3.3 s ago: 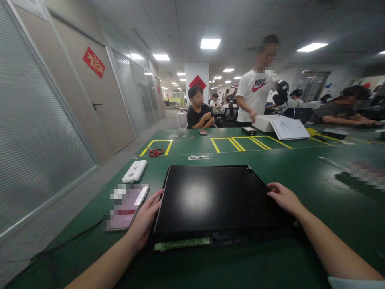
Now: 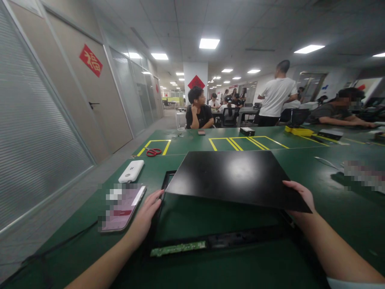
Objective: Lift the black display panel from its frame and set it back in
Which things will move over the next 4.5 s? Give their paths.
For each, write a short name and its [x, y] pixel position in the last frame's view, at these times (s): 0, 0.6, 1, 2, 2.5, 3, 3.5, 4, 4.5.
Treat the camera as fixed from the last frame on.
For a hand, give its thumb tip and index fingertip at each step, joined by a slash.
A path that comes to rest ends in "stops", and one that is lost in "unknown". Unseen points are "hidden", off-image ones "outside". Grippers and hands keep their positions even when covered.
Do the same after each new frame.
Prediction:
black display panel: [233, 177] [267, 174] [289, 171] [270, 165] [220, 194] [210, 194] [205, 193] [209, 199] [208, 199]
left hand: [159, 199]/[165, 192] [166, 210]/[168, 197] [167, 212]/[170, 199] [165, 207]/[158, 186] [163, 202]/[168, 193] [156, 193]/[161, 191] [153, 193]/[153, 185] [160, 199]/[158, 191] [162, 201]/[158, 189]

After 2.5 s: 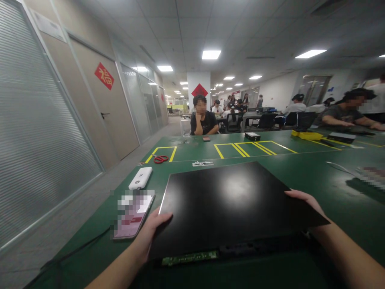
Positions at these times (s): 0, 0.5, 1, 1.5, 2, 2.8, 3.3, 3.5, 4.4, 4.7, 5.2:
black display panel: [229, 201] [218, 201] [213, 200] [217, 206] [217, 206] [219, 202] [220, 204] [220, 204] [221, 208] stops
left hand: [173, 209]/[177, 200] [166, 200]/[170, 198] [163, 200]/[162, 192] [169, 206]/[167, 198] [171, 207]/[167, 196] [178, 214]/[172, 194] [180, 215]/[175, 197] [181, 215]/[177, 197] [179, 215]/[179, 199] [178, 216]/[179, 199] [179, 211]/[176, 197]
right hand: [283, 194]/[280, 189] [273, 197]/[266, 187] [271, 194]/[269, 184] [275, 193]/[271, 185] [275, 191]/[270, 186] [276, 191]/[273, 189] [277, 193]/[273, 191] [276, 194]/[273, 192] [276, 196]/[274, 195] stops

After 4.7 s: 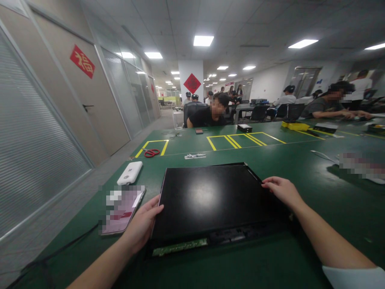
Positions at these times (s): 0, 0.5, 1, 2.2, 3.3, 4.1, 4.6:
left hand: [168, 209]/[169, 192] [169, 204]/[166, 190] [165, 206]/[163, 194] [165, 209]/[166, 198] [164, 212]/[166, 197] [160, 209]/[162, 192] [162, 202]/[156, 185]

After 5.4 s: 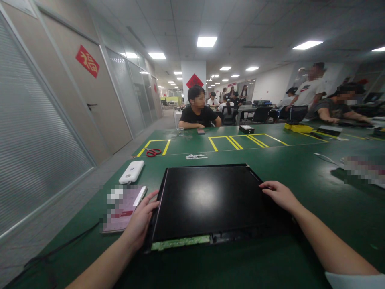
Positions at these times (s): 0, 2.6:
left hand: [162, 204]/[159, 191] [168, 205]/[168, 188]

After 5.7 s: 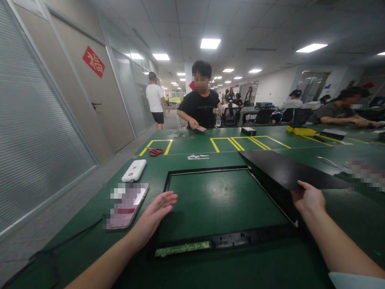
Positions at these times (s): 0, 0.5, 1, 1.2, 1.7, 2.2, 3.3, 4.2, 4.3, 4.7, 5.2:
black display panel: hidden [261, 168] [233, 181] [228, 189] [217, 192] [213, 193] [210, 194] [213, 197] stops
left hand: [172, 204]/[174, 194] [172, 203]/[172, 192] [165, 196]/[168, 189] [168, 202]/[169, 189] [165, 204]/[165, 189] [162, 206]/[164, 187] [158, 208]/[158, 189] [168, 205]/[164, 193] [169, 204]/[165, 193] [171, 205]/[167, 193] [174, 206]/[170, 194]

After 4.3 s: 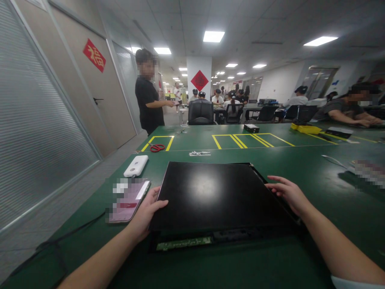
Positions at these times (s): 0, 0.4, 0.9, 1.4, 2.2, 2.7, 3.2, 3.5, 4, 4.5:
left hand: [170, 200]/[166, 188] [173, 201]/[169, 189] [175, 201]/[171, 189] [174, 200]/[172, 188] [173, 198]/[174, 187] [174, 199]/[175, 185] [175, 200]/[175, 187] [176, 201]/[175, 189] [175, 203]/[175, 186] [175, 206]/[176, 186]

